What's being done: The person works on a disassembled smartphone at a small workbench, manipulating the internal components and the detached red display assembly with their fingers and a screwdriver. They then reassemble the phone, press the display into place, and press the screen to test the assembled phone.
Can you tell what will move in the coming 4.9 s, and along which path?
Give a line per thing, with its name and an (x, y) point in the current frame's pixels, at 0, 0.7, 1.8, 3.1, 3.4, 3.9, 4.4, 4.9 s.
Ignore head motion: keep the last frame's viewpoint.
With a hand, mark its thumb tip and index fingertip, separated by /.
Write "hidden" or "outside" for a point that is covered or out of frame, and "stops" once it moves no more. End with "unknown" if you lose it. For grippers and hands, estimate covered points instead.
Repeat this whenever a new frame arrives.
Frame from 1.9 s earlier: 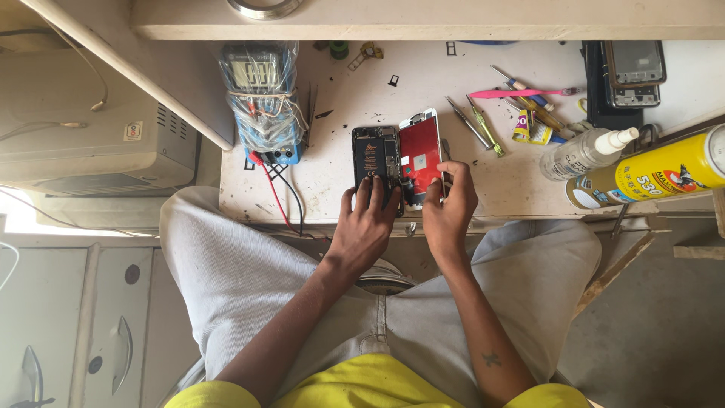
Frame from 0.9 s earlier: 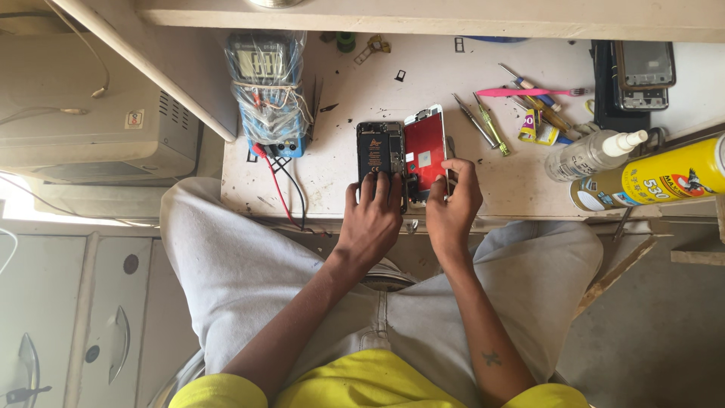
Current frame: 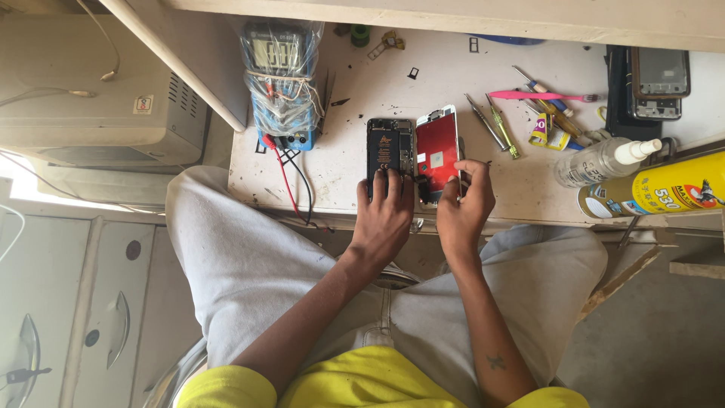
right hand: (454, 180)/(458, 165) (456, 180)/(458, 164) (453, 181)/(459, 168) (453, 181)/(458, 169) (452, 178)/(459, 164) (426, 196)/(413, 172) (429, 204)/(412, 175) (428, 202)/(412, 177)

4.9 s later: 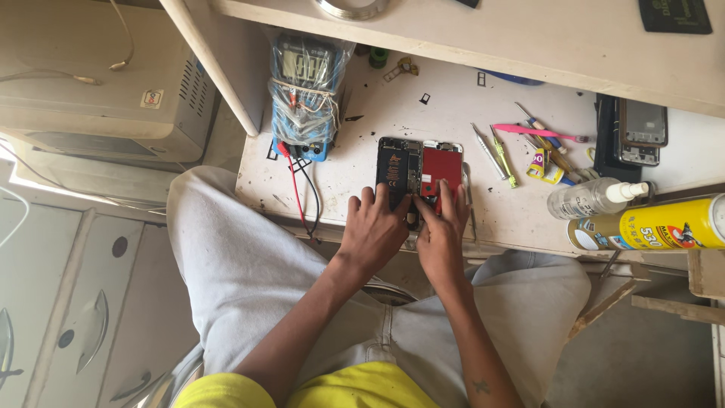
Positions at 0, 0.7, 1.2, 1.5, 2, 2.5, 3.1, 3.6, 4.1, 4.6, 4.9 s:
left hand: (396, 222)/(405, 195) (398, 220)/(401, 198) (385, 212)/(391, 199) (389, 231)/(396, 211) stops

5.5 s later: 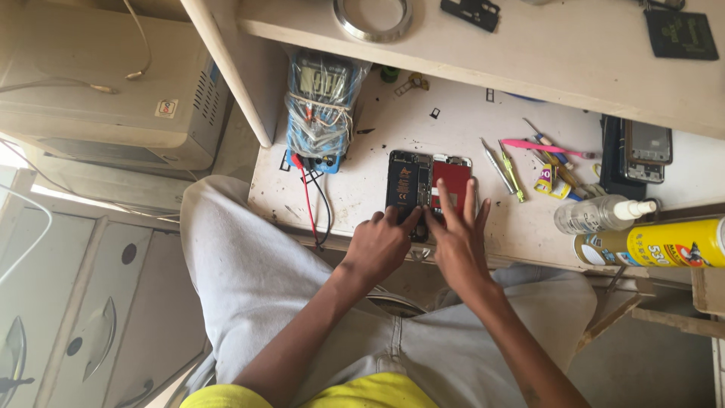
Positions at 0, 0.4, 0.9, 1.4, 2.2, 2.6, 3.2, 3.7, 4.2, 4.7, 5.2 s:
right hand: (443, 237)/(426, 210) (449, 232)/(423, 210) (452, 235)/(424, 212) (451, 235)/(420, 213) (445, 235)/(422, 212) (447, 235)/(423, 211) (446, 238)/(421, 214) (451, 222)/(422, 203) (452, 234)/(425, 212) (446, 236)/(426, 213) (437, 235)/(426, 218)

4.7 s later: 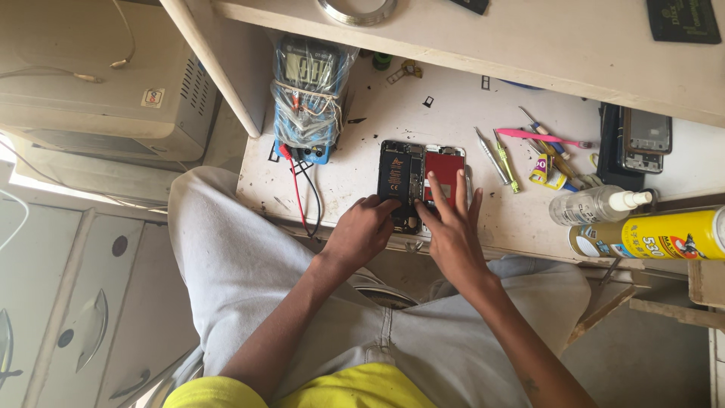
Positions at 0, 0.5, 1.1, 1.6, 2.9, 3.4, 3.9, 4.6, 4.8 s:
right hand: (439, 227)/(418, 204) (430, 226)/(419, 209) (440, 217)/(414, 200) (443, 221)/(417, 203) (424, 236)/(420, 202) (418, 231)/(414, 207) (437, 225)/(413, 201) stops

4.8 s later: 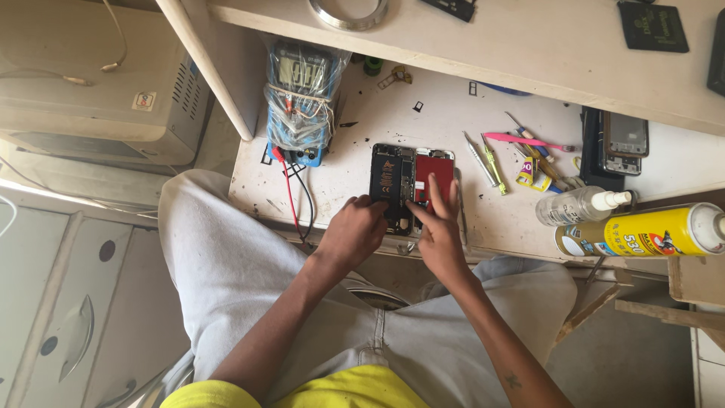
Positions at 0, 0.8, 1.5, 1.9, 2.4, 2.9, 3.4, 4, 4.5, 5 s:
right hand: (430, 228)/(405, 203) (417, 235)/(407, 206) (428, 232)/(405, 205) (437, 218)/(438, 202) (421, 203)/(424, 200) (411, 207)/(411, 196) (412, 209)/(412, 202) (417, 234)/(407, 204) (418, 232)/(409, 203) (427, 202)/(426, 196)

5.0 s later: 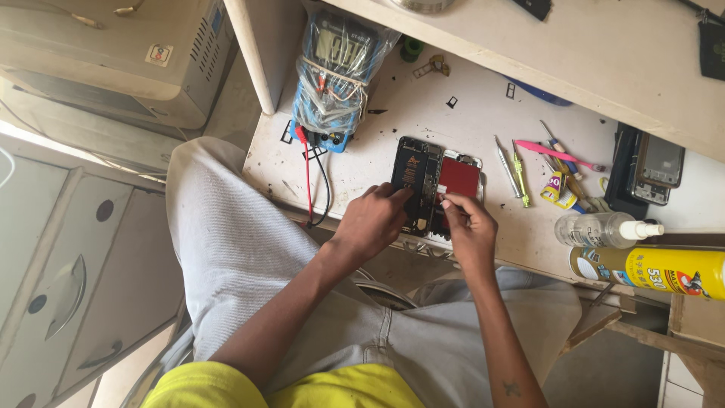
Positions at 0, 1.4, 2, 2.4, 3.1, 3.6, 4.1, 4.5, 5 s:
left hand: (400, 215)/(409, 190) (403, 241)/(414, 215) (404, 243)/(416, 217) (403, 237)/(412, 225) (406, 233)/(416, 204) (408, 232)/(419, 202) (407, 231)/(408, 223) stops
right hand: (445, 203)/(444, 196) (436, 226)/(430, 201) (422, 231)/(426, 201) (418, 228)/(426, 200) (440, 228)/(424, 203) (450, 229)/(432, 203) (446, 234)/(432, 202) (441, 232)/(429, 200) (441, 231)/(430, 202)

